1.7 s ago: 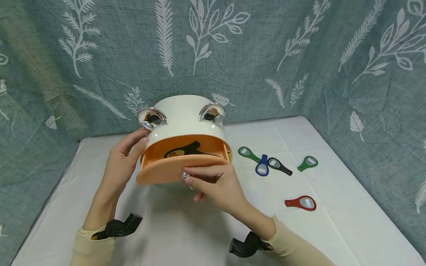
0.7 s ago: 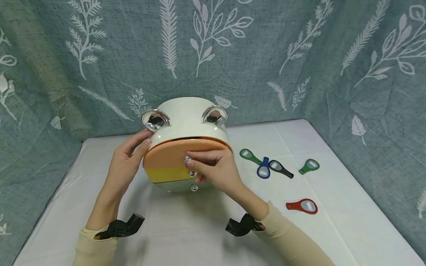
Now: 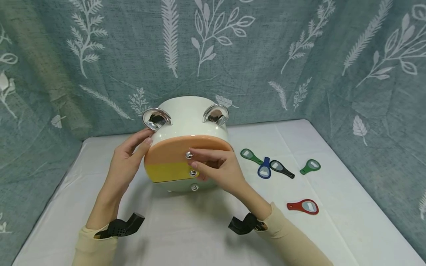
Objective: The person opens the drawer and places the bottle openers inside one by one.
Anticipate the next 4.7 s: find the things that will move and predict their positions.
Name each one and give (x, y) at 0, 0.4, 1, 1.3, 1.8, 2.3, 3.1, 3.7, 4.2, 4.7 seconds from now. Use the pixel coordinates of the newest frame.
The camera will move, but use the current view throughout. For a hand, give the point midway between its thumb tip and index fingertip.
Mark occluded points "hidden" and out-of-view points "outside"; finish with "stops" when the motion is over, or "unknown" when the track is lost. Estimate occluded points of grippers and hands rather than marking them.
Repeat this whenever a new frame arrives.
yellow drawer: (187, 171) (187, 171) (192, 171) (192, 171) (191, 171) (191, 173) (190, 175) (190, 181) (190, 186) (189, 187)
right hand: (185, 158) (190, 169) (186, 172) (184, 173) (185, 173) (184, 175) (184, 179) (185, 191) (185, 201) (186, 203)

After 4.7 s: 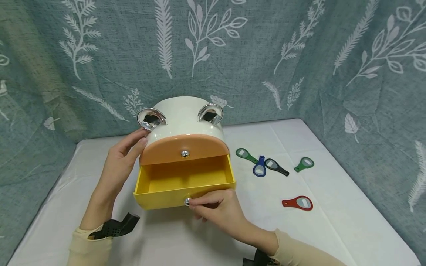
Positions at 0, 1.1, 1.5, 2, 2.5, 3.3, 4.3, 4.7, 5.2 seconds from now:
red bottle opener: (298, 203) (298, 203) (298, 203) (298, 203) (297, 204) (295, 202) (292, 195) (289, 187) (283, 177)
right hand: (182, 203) (247, 184) (281, 183) (288, 193) (287, 197) (287, 196) (283, 188) (280, 181) (276, 172)

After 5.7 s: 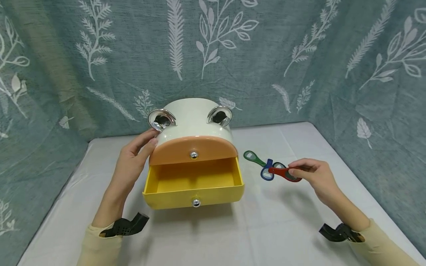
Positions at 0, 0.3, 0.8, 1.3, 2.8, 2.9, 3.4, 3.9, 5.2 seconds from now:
red bottle opener: (285, 173) (276, 168) (248, 158) (219, 166) (208, 186) stops
right hand: (277, 167) (271, 162) (246, 154) (217, 161) (280, 156) (281, 158) (278, 163) (278, 166) (276, 171)

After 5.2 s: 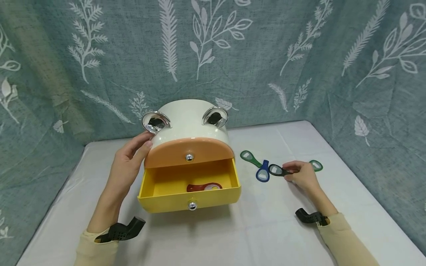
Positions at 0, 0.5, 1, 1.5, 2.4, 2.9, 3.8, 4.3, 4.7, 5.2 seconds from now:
black bottle opener: (282, 171) (280, 173) (278, 173) (277, 172) (276, 167) (273, 161) (217, 166) (208, 168) (204, 170) (204, 180)
right hand: (274, 171) (273, 171) (269, 174) (268, 171) (267, 166) (265, 160) (211, 164) (203, 167) (199, 170) (198, 168)

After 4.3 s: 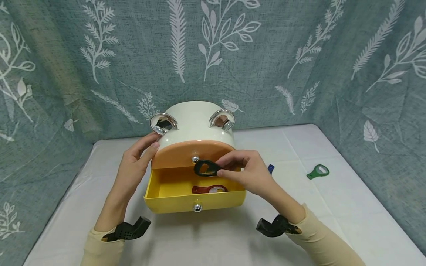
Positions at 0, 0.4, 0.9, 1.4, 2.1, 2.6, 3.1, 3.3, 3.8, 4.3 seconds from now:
black bottle opener: (214, 169) (209, 171) (209, 181) (214, 184) stops
blue bottle opener: (270, 170) (270, 170) (270, 170) (270, 170) (270, 170) (265, 175) (267, 176) (267, 177) (269, 177) (268, 182)
right hand: (209, 169) (205, 171) (204, 169) (261, 146) (260, 159) (259, 166) (261, 168) (262, 170) (265, 174) (264, 178)

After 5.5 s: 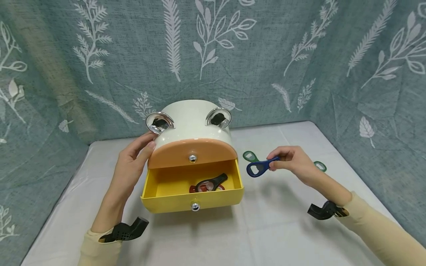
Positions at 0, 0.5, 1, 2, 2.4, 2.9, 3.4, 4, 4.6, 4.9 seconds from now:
blue bottle opener: (262, 167) (259, 151) (228, 159) (197, 172) stops
right hand: (259, 162) (258, 151) (228, 158) (225, 171) (222, 177) (223, 183) (208, 195) (190, 205) (190, 203) (188, 201)

